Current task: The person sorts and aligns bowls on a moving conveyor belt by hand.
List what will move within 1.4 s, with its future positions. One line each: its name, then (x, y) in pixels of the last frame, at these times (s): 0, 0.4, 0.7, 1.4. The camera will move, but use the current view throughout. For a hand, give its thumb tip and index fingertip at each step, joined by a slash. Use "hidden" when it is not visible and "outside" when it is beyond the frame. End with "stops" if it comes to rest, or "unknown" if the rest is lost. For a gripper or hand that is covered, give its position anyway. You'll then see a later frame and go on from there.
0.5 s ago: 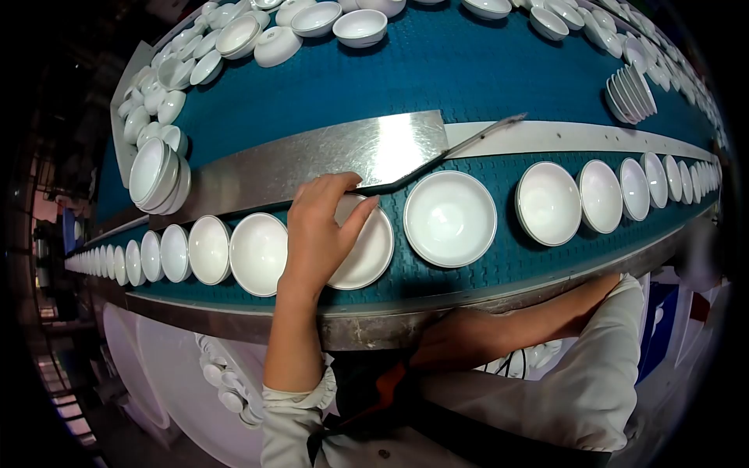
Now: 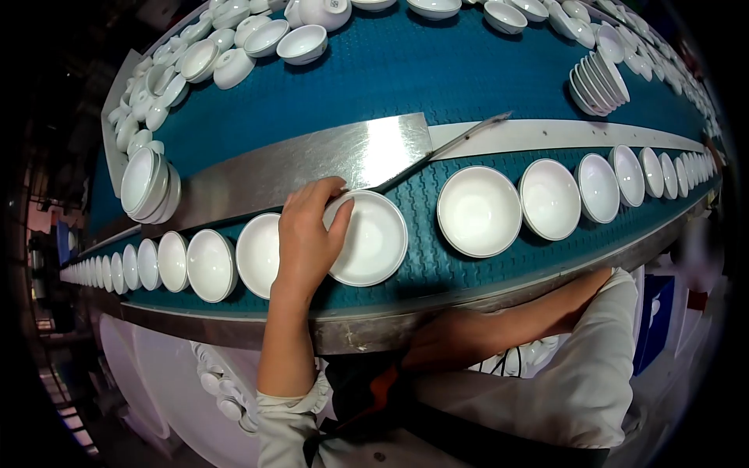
white ceramic bowl: (479, 211) (479, 211) (475, 221) (507, 214)
left hand: (348, 206)/(343, 188) (444, 221)/(434, 198) (456, 193)/(450, 176) (562, 189)/(563, 164)
right hand: (417, 375)/(411, 369) (469, 364)/(461, 359) (508, 356)/(499, 351) (577, 326)/(571, 323)

